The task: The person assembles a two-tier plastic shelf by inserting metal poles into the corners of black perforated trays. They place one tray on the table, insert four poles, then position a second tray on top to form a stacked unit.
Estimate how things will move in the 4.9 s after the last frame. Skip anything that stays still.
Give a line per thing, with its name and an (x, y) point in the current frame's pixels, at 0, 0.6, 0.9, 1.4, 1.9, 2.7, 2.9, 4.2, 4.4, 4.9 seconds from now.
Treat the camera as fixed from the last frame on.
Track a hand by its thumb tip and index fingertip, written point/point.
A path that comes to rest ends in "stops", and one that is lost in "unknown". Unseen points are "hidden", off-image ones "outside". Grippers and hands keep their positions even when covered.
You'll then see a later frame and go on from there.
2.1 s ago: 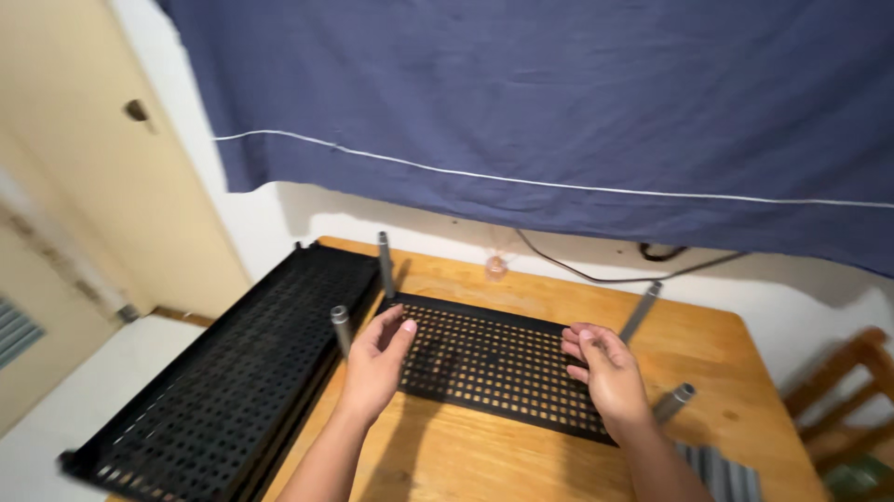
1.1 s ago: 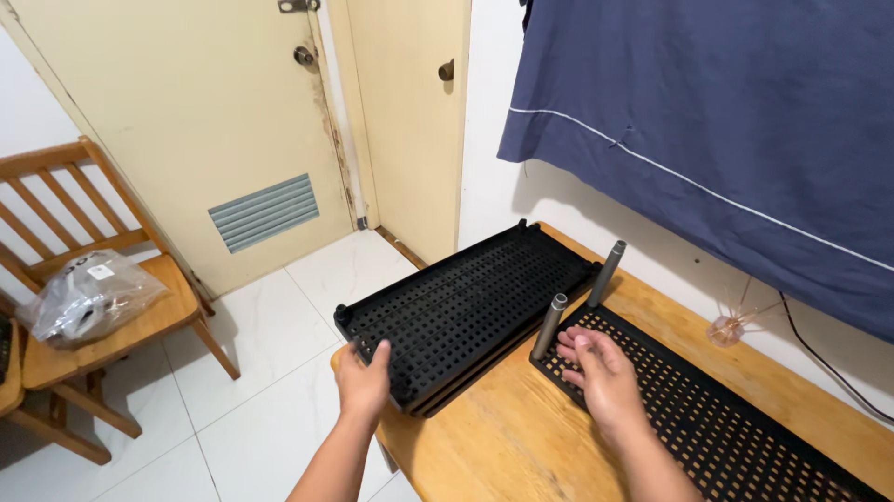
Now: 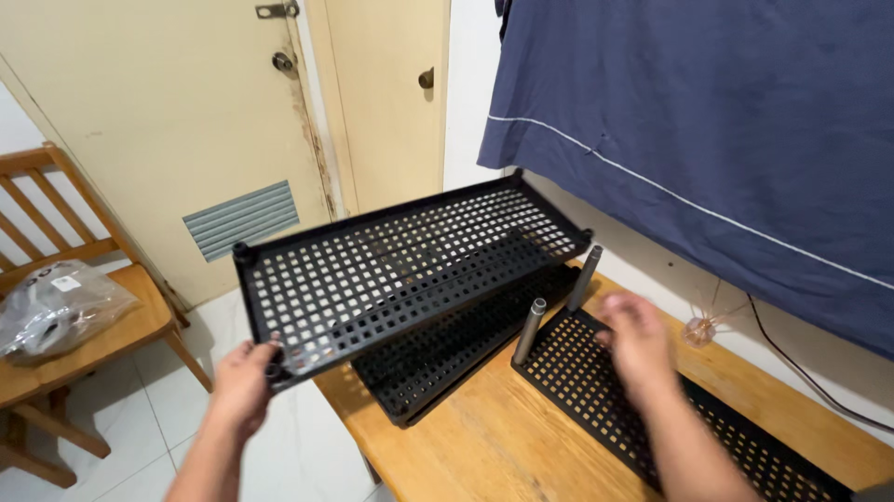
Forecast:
black perforated plastic tray: (412, 272) (654, 305) (812, 374) outside (837, 383) (742, 369) (737, 370) (738, 373) (737, 369) (733, 368)
left hand: (273, 341)/(280, 338) (428, 267)/(439, 274) (528, 243)/(545, 263) (571, 231)/(579, 254) (559, 232)/(569, 248) (533, 256)/(540, 265) (530, 261)/(537, 271) (530, 261)/(544, 271) (531, 257)/(548, 269) (529, 253)/(539, 264)
right hand: (614, 300)/(608, 302) outside outside outside outside outside outside outside outside outside

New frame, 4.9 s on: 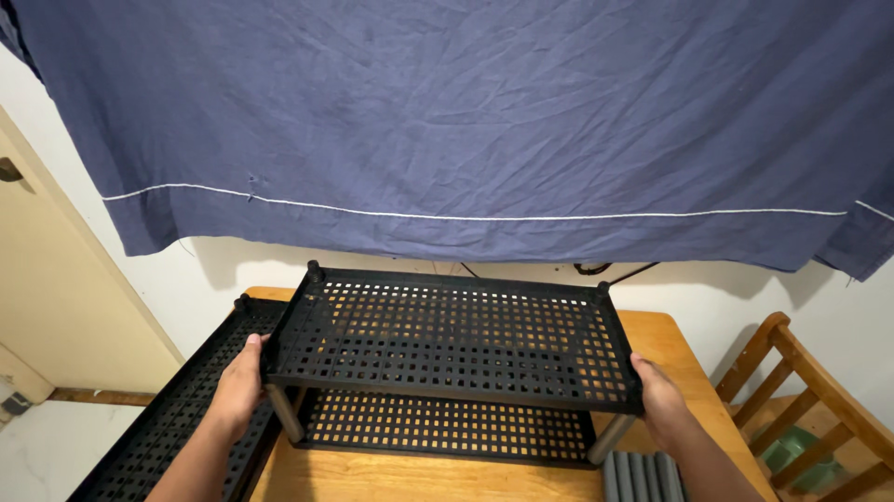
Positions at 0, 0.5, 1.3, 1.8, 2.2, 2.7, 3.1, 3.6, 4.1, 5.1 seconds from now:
black perforated plastic tray: (455, 339) (453, 338) (453, 341) (459, 346) (471, 345) (468, 344) (473, 341) (471, 346) (463, 352) (463, 353)
left hand: (252, 338)/(275, 339) (250, 338)/(272, 337) (372, 328)/(363, 306) (629, 412)/(645, 379) (629, 413)/(644, 386) (619, 417)/(640, 388) (586, 386)/(575, 344) (269, 337)/(232, 327) (239, 359)/(236, 380) (185, 387)/(215, 388)
right hand: (637, 356)/(617, 359) (630, 365)/(618, 366) (657, 387)/(630, 384) (607, 425)/(604, 407) (604, 423)/(598, 410) (602, 422)/(593, 413) (644, 395)/(640, 381) (606, 291)/(599, 299) (591, 288)/(582, 300) (398, 339)/(397, 329)

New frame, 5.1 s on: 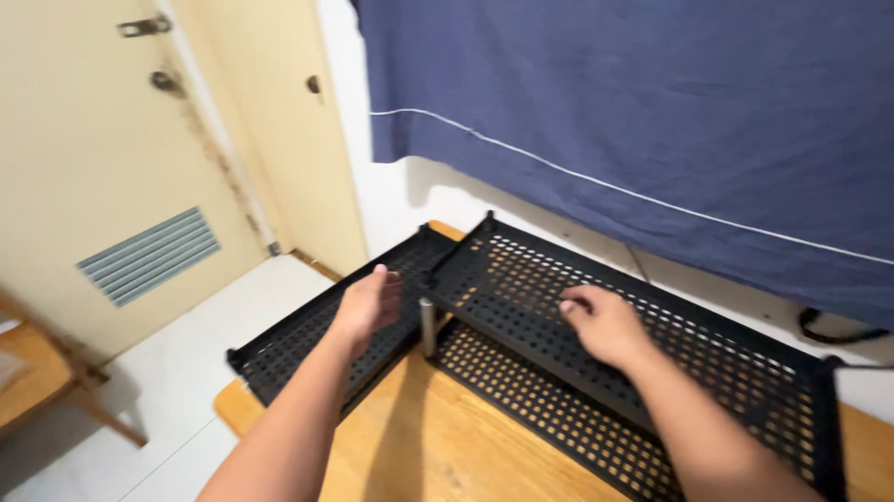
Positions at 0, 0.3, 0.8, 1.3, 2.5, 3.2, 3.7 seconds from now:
black perforated plastic tray: (629, 349) (614, 336) (597, 327) stops
left hand: (381, 269)/(399, 279) (368, 284)/(381, 292) (420, 283)/(412, 262) (423, 280)/(421, 264) (431, 302)/(425, 280) (431, 303)/(426, 277) (418, 264)/(421, 252)
right hand: (563, 304)/(565, 295) (472, 312)/(476, 301) (463, 313)/(460, 302) (465, 313)/(461, 304) (441, 306)/(419, 262) (442, 307)/(424, 263) (459, 285)/(460, 255)

